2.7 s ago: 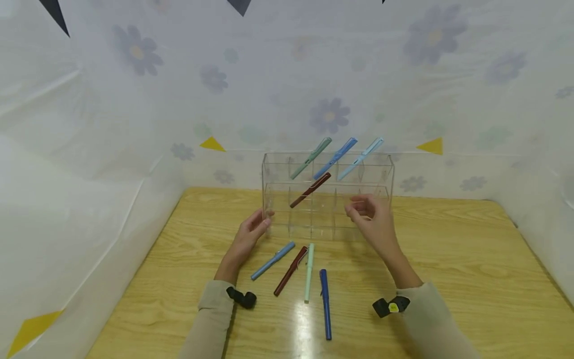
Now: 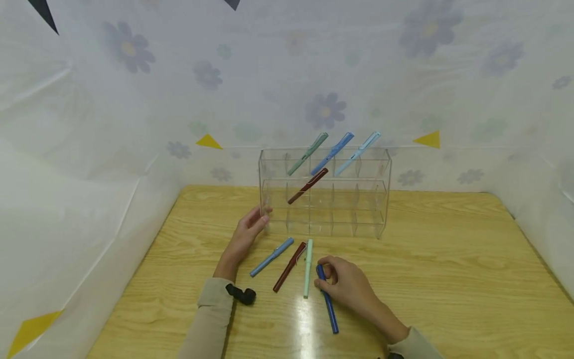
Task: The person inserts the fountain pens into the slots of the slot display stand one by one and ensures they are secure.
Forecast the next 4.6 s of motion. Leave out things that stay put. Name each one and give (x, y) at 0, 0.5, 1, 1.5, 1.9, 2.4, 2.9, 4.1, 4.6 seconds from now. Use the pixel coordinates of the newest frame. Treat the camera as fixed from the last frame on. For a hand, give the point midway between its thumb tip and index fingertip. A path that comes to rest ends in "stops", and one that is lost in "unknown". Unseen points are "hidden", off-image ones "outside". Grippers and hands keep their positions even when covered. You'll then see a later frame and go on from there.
dark blue fountain pen: (327, 299) (337, 300) (333, 294) (330, 275) (337, 260) (345, 243) (355, 207) (341, 177) (331, 184)
right hand: (319, 274) (323, 278) (322, 270) (331, 250) (343, 236) (356, 218) (374, 189) (362, 163) (351, 168)

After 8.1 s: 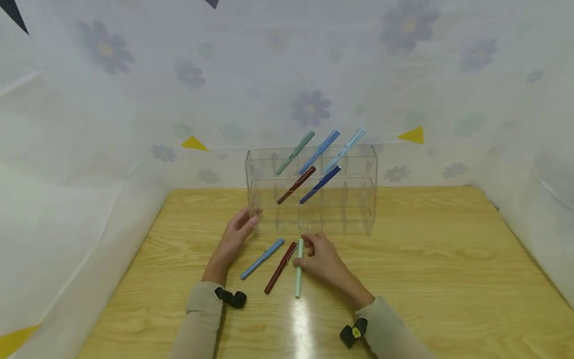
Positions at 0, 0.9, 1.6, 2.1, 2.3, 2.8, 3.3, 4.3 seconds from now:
pale mint green fountain pen: (300, 268) (314, 262) (311, 254) (311, 236) (314, 228) (329, 212) (348, 187) (345, 177)
right hand: (300, 249) (308, 251) (310, 235) (313, 216) (319, 207) (339, 189) (365, 167) (362, 162)

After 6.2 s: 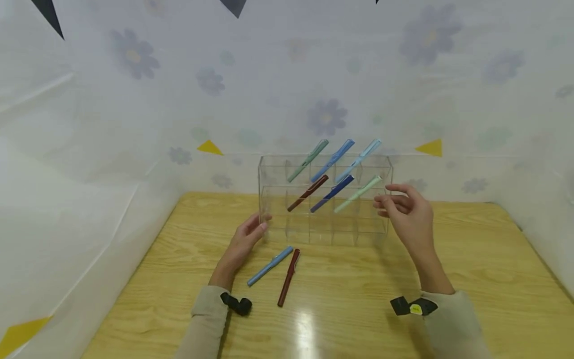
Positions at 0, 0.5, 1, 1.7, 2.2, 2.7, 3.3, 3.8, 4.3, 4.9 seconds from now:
dark red fountain pen: (289, 277) (289, 277) (289, 277) (289, 275) (283, 284) (282, 280) (285, 264) (298, 255) (314, 238) (323, 206)
right hand: (385, 193) (345, 215) (312, 243) (299, 256) (298, 264) (299, 266) (300, 250) (309, 229) (328, 211) (342, 192)

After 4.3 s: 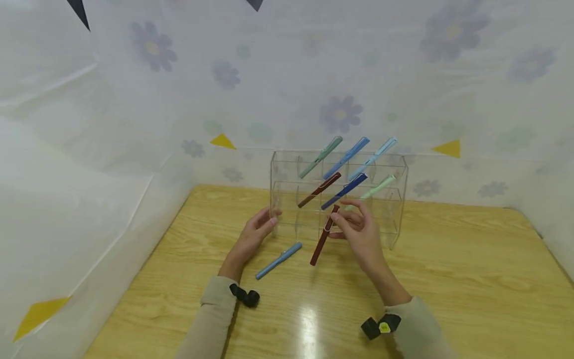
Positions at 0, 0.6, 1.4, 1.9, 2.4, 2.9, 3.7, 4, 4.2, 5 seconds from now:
dark red fountain pen: (325, 235) (335, 203) (317, 217) stops
right hand: (340, 209) (355, 190) (334, 206) (333, 207) (335, 207) (343, 205) (296, 242) (294, 249) (295, 252) (296, 258)

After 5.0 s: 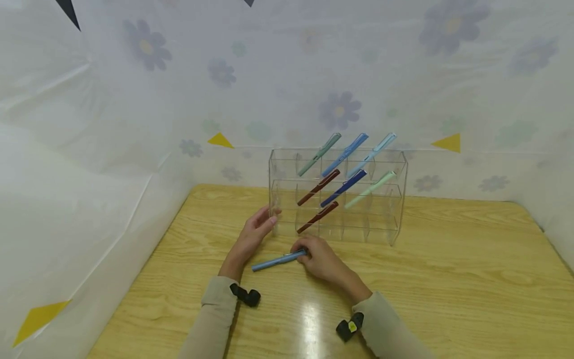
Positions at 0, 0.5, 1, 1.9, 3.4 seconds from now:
steel blue fountain pen: (280, 260) (286, 255) (289, 250) (327, 220) (340, 216)
right hand: (296, 256) (300, 248) (303, 238) (342, 197) (358, 204)

